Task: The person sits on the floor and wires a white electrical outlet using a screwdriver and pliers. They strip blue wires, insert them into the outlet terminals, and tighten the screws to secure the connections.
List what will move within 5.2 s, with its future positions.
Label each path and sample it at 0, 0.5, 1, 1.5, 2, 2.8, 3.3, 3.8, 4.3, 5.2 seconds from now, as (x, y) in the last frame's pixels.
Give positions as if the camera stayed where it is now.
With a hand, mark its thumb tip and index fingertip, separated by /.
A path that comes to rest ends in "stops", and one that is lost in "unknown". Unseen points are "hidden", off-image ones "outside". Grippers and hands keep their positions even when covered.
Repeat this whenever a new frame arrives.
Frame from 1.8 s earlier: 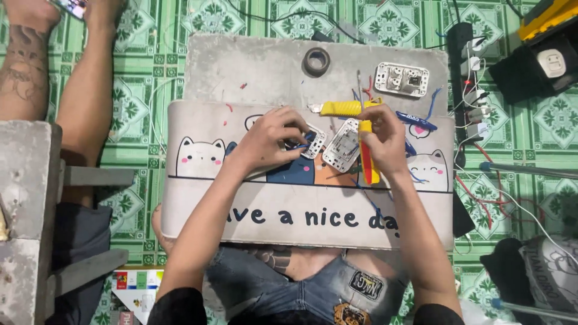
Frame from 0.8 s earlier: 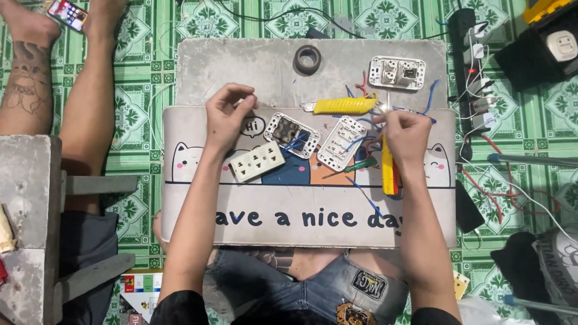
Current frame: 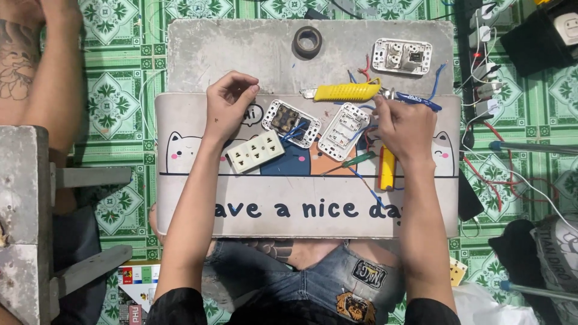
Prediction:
yellow and red screwdriver: (387, 150) (378, 142) stops
long blue wire: (369, 130) (369, 130) (369, 130) (367, 128) (391, 126) (363, 121) (338, 106) (325, 107) (318, 117) (300, 67)
left hand: (258, 86)/(258, 80) (257, 86)/(257, 81) (256, 84)/(255, 79) (266, 93)/(266, 85) (266, 104)/(277, 103) (298, 128)/(297, 108) (285, 100)/(284, 100) (273, 89)/(271, 93) (265, 83)/(262, 87) (246, 74)/(251, 82)
right hand: (382, 98)/(385, 125) (428, 91)/(396, 102) (370, 130)/(377, 127) (365, 126)/(364, 122) (392, 123)/(397, 122) (380, 122)/(394, 124) (367, 113)/(379, 107) (381, 114)/(380, 112) (385, 130)/(380, 142) (391, 111)/(396, 109)

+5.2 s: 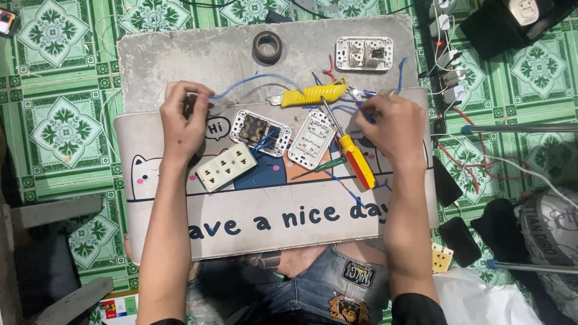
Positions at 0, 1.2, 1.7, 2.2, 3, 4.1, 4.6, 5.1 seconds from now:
long blue wire: (260, 76) (252, 93) stops
short blue wire: hidden (284, 135) (299, 138) (292, 141) (301, 95) (273, 111) (282, 105) (304, 157)
left hand: (204, 90)/(210, 97) (262, 154)/(264, 137) (227, 111)/(244, 112) (256, 156)/(252, 142) (267, 150)/(263, 136) (250, 151)/(250, 152) (250, 169)/(241, 159) (253, 164)/(245, 151)
right hand: (359, 111)/(363, 109) (307, 130)/(294, 135) (314, 122)/(299, 124) (296, 121)/(284, 122) (294, 121)/(296, 107) (274, 136)/(271, 126) (270, 126)/(270, 117) (283, 165)/(285, 158)

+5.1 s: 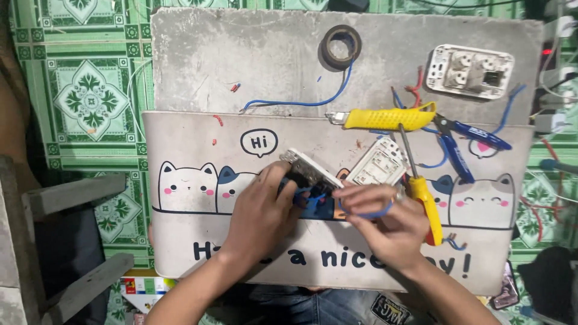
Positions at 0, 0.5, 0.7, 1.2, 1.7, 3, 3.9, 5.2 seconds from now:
white outlet frame with dark terminals: (313, 178) (313, 181) (308, 187) (318, 184) (320, 221) (320, 239) (320, 235) (289, 212)
cream triple socket with black back: (263, 203) (248, 212) (243, 211) (247, 213) (268, 205) (255, 237) (271, 234) hidden
short blue wire: (372, 214) (360, 235) (352, 244) (373, 217) (380, 243) (332, 232) hidden hidden
left hand: (299, 194)/(295, 184) (287, 201)/(293, 197) (322, 216)/(293, 202) (326, 208)/(307, 183) (280, 235)/(289, 188) (267, 262)/(279, 253) (279, 262)/(294, 249) (300, 216)/(289, 204)
right hand: (342, 216)/(347, 210) (337, 232)/(343, 222) (331, 240)/(342, 236) (346, 218)/(350, 215) (349, 246)/(354, 240) (311, 228)/(310, 226) (314, 229)/(312, 221) (306, 219)/(300, 205)

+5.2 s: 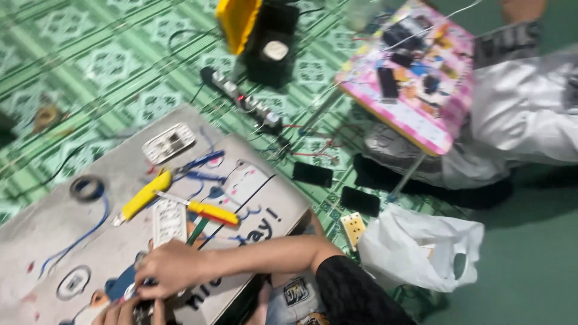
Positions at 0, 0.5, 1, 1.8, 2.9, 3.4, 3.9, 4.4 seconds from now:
white outlet frame with dark terminals: (143, 302) (151, 291) (158, 292) (143, 295) (127, 298) (124, 295) (127, 299) (131, 298)
short blue wire: hidden hidden hidden (152, 298) (135, 310) (134, 307) hidden hidden
right hand: (139, 292)/(137, 289) (147, 288)/(140, 286) (149, 279)/(145, 283) (146, 273)/(134, 275) (142, 286)/(129, 284) (138, 284)/(125, 281) (139, 285)/(126, 282) (144, 277)/(119, 278)

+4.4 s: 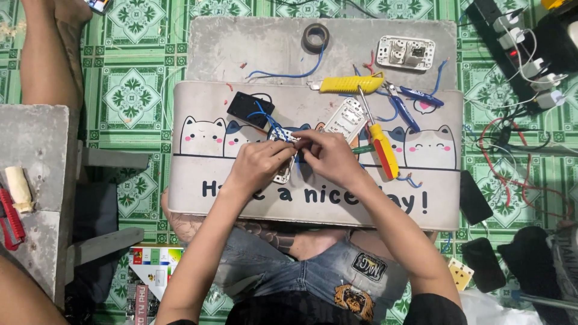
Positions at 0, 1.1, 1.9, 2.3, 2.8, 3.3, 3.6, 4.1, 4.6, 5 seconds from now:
yellow and red screwdriver: (377, 135) (379, 136) (449, 181) (395, 166) (339, 131) (370, 142) (388, 169) (400, 169) (396, 154) (395, 149)
white outlet frame with dark terminals: (284, 155) (288, 153) (281, 159) (281, 157) (281, 148) (284, 147) (282, 156) (277, 166) stops
short blue wire: hidden (290, 163) (287, 173) (291, 172) (272, 171) (274, 173) stops
left hand: (295, 153)/(293, 152) (287, 147)/(294, 151) (288, 162)/(287, 165) (290, 164)/(290, 167) (276, 158)/(280, 164) (283, 159)/(288, 163) (284, 167)/(286, 169) (280, 166)/(285, 168) stops
right hand: (304, 151)/(292, 136) (382, 171)/(398, 157) (506, 193)/(491, 182) (427, 156)/(452, 142) (358, 116)/(370, 97) (395, 122)/(412, 109) (396, 192)/(398, 174) (399, 186)/(410, 165) (395, 166)/(403, 153) (404, 145)/(402, 144)

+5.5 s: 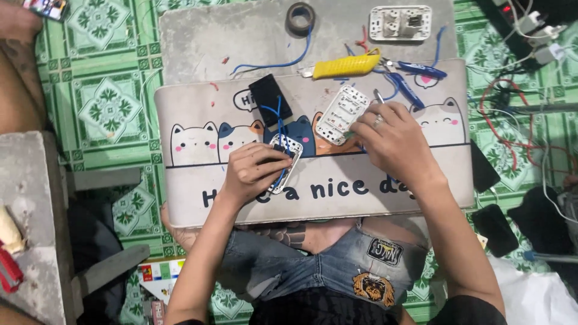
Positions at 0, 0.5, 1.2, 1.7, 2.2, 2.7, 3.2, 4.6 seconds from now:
white outlet frame with dark terminals: (283, 162) (287, 156) (290, 152) (290, 154) (291, 154) (291, 154) stops
right hand: (358, 130)/(355, 128) (324, 132)/(318, 129) (322, 131)/(317, 129) (317, 140)/(318, 131) (313, 134)/(312, 132) (310, 137)/(311, 138) (313, 137)/(311, 136) (310, 148)/(309, 138)

